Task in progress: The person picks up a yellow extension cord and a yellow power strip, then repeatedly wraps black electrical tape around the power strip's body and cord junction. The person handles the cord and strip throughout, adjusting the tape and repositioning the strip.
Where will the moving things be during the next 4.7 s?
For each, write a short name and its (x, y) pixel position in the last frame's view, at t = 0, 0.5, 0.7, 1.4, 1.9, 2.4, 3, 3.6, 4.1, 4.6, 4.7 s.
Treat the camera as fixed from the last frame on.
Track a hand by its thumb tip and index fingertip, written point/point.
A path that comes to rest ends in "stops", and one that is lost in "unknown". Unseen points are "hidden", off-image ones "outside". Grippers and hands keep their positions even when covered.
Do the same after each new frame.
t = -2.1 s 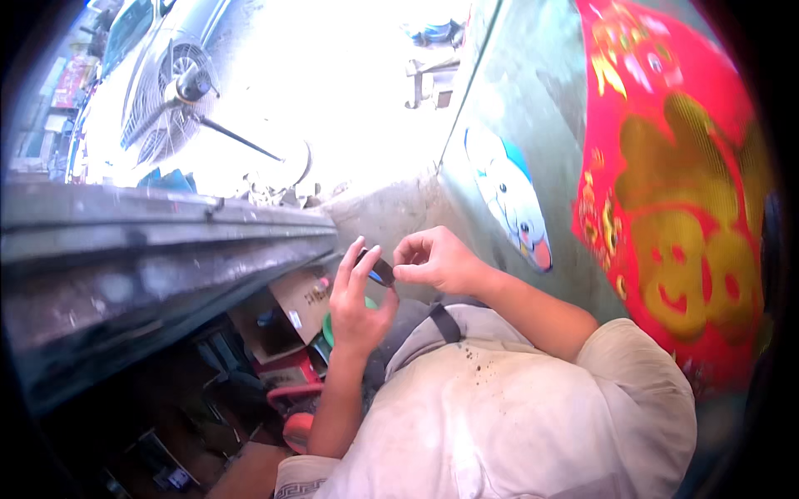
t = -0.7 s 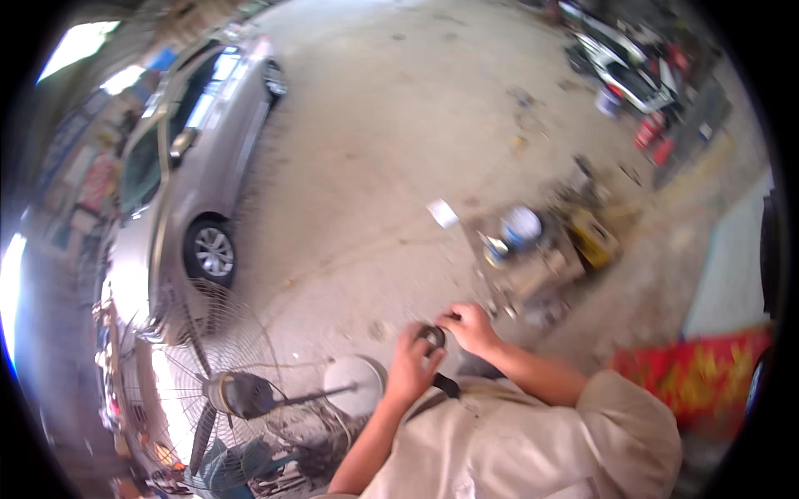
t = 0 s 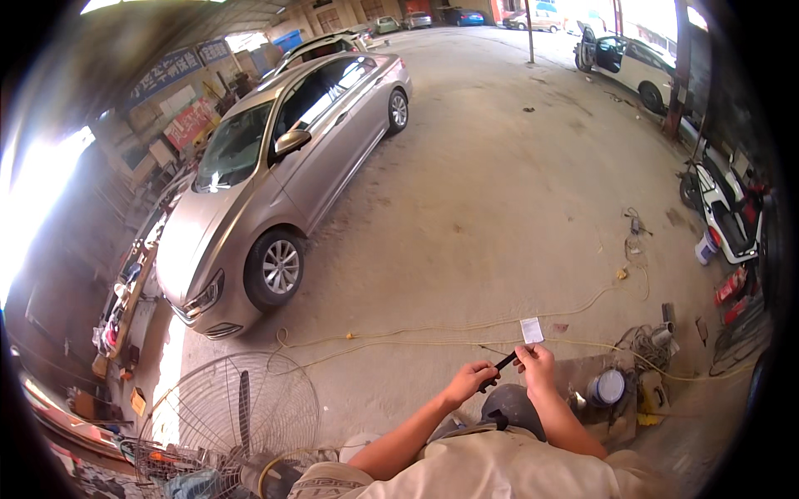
black electrical tape roll: (484, 378) (447, 324) (432, 296) (413, 265) (372, 330) (353, 359) (360, 338) (374, 297) (370, 274) hidden hidden
yellow extension cord with plug: (387, 333) (387, 333) (387, 333) (387, 333) (387, 333) (387, 333) (366, 333) (385, 297) (411, 274) (496, 256) (495, 247)
short strip of black tape: (506, 362) (467, 325) (451, 309) (425, 259) (398, 227) (425, 309) (429, 312) (381, 280) (415, 261) (534, 231) (543, 222)
left hand: (495, 371)/(498, 377) (451, 332)/(450, 333) (440, 302)/(439, 307) (413, 266)/(414, 271) (362, 308)/(366, 314) (350, 351)/(347, 354) (361, 329)/(362, 331) (370, 289)/(384, 292) (368, 262)/(381, 273) (324, 229)/(325, 232) (346, 222)/(346, 226)
right hand: (517, 347)/(517, 350) (451, 333)/(429, 315) (445, 313)/(417, 297) (419, 266)/(425, 271) (396, 231)/(395, 234) (425, 312)/(423, 309) (427, 315)/(427, 313) (382, 292)/(380, 273) (413, 272)/(415, 255) (532, 237)/(533, 231) (542, 227)/(544, 221)

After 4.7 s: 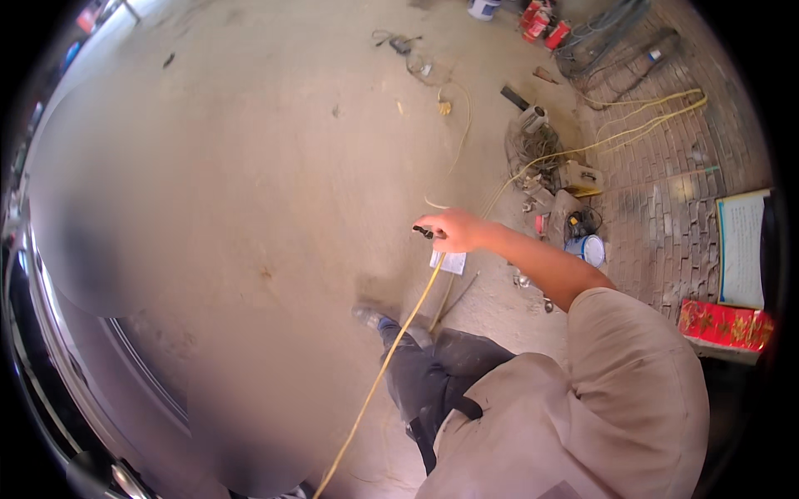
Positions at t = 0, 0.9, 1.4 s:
yellow extension cord with plug: (407, 324) (431, 115) (445, 33)
short strip of black tape: (423, 232) (462, 70) outside
left hand: (278, 483)/(280, 479) (103, 316)/(120, 332) (107, 343)/(116, 360)
right hand: (438, 245)/(418, 226) (464, 73)/(458, 76) outside

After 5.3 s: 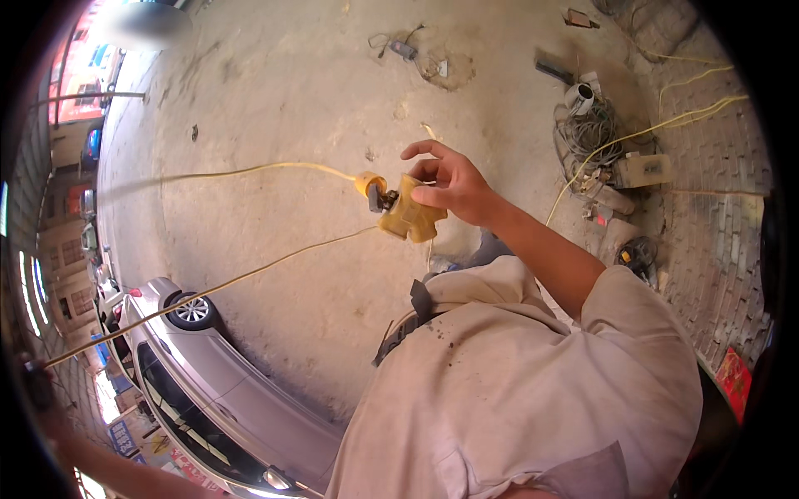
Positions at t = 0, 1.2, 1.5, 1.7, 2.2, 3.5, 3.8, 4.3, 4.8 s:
yellow extension cord with plug: (300, 166) (289, 254) (290, 263) (292, 262) (294, 275) (282, 280) (293, 279) (299, 290) (340, 286)
yellow multi-socket power strip: (412, 212) (327, 292) (330, 300) (337, 299) (328, 311) (319, 338) (313, 350) (306, 364) (377, 359)
right hand: (413, 197)/(402, 161) (350, 296)/(326, 235) (354, 308)/(329, 256) (358, 308)/(333, 259) (345, 311)/(329, 300) (343, 352)/(370, 350) (344, 364)/(363, 366) (353, 391)/(353, 383) (399, 347)/(374, 324)

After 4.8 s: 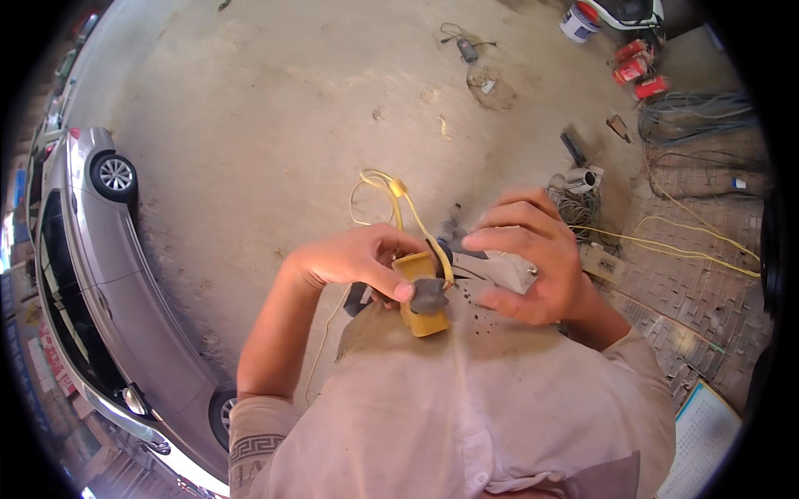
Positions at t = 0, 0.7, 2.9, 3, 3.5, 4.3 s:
black electrical tape roll: hidden (376, 302) (374, 309) (373, 308) (368, 249) (365, 259)
yellow extension cord with plug: (406, 200) (434, 190) (424, 187) (421, 192) (395, 167) (380, 165)
yellow multi-socket power strip: (422, 297) (434, 289) (423, 287) (423, 286) (411, 247) (401, 233)
left hand: (414, 299)/(431, 277) (433, 305)/(422, 296) (430, 292)/(411, 287) (429, 291)/(411, 286) (410, 259)/(390, 250) (421, 254)/(383, 228)
right hand: (480, 288)/(482, 251) (486, 280)/(473, 248) (472, 276)/(453, 260) (471, 275)/(452, 257) (442, 226)/(463, 208) (446, 223)/(467, 206)

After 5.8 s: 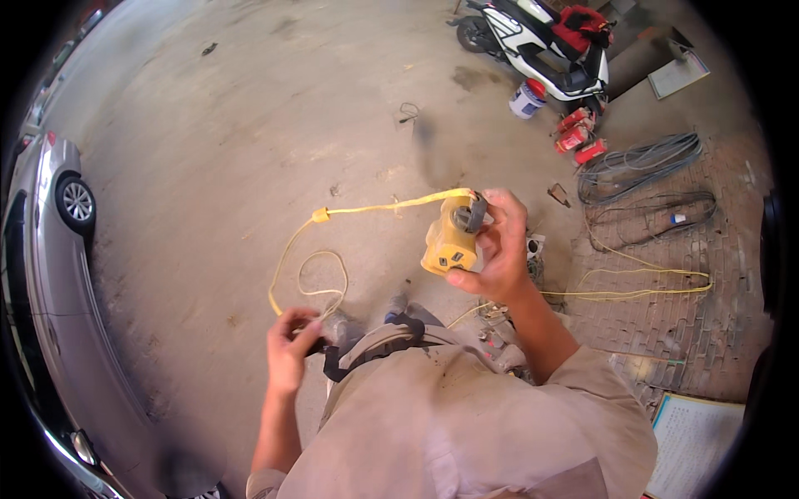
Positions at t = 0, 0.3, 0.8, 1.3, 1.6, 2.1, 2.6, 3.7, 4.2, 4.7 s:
black electrical tape roll: (312, 342) (288, 357) (323, 348) hidden hidden hidden (328, 344) hidden (322, 340) hidden
yellow extension cord with plug: (327, 213) (337, 227) (403, 264) (301, 283) (333, 260) (379, 274) (393, 274) (358, 321) (364, 322) (373, 337)
yellow multi-socket power strip: (451, 238) (487, 218) (552, 201) (742, 156) (444, 270) (468, 285) (487, 282) (442, 316) (433, 321) (426, 329)
left hand: (319, 324)/(318, 314) (289, 341)/(288, 341) (331, 343)/(325, 315) (325, 290)/(319, 280) (316, 289)/(302, 269) (361, 319)/(359, 298) (370, 304)/(377, 309) (353, 336)/(358, 319) (365, 341)/(361, 314) (372, 363)/(366, 331)
right hand: (445, 277)/(483, 189) (501, 261)/(508, 143) unknown

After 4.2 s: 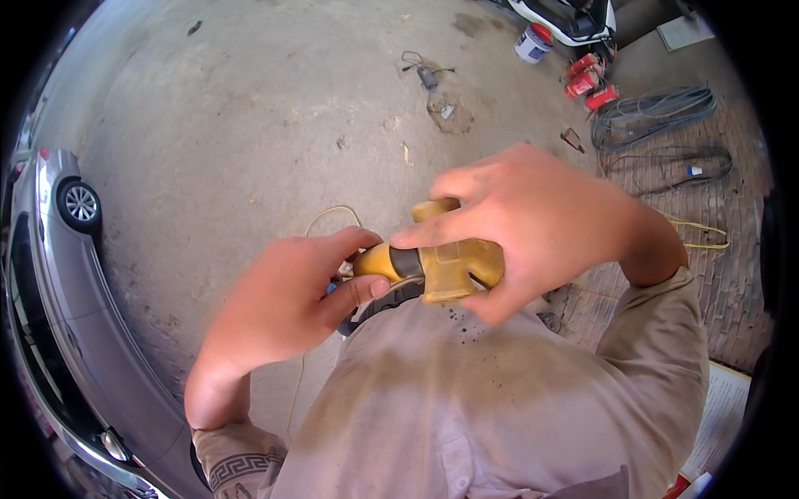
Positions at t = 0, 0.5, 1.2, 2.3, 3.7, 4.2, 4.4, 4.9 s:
black electrical tape roll: (335, 287) hidden hidden (326, 272) (454, 101) (475, 203) (474, 217) (476, 230)
yellow extension cord with plug: (381, 262) (392, 279) (332, 256) (359, 246) (296, 246) (321, 255) (329, 259) (330, 243)
yellow multi-socket power strip: (458, 256) (451, 265) (436, 282) (289, 184) (298, 140) (365, 187) (372, 198) (382, 203)
left hand: (383, 284)/(377, 255) (393, 309)/(384, 273) (401, 303)/(391, 282) (317, 248)/(333, 203) (243, 199)/(310, 196) (292, 209)/(347, 258) (304, 214)/(353, 266) (345, 251)/(345, 261)
right hand: (485, 294)/(415, 239) (466, 306)/(427, 227) (454, 303)/(420, 272) (406, 215)/(402, 145) (477, 88)/(448, 62) (406, 187)/(386, 164) (409, 208)/(395, 180) (416, 207)/(393, 190)

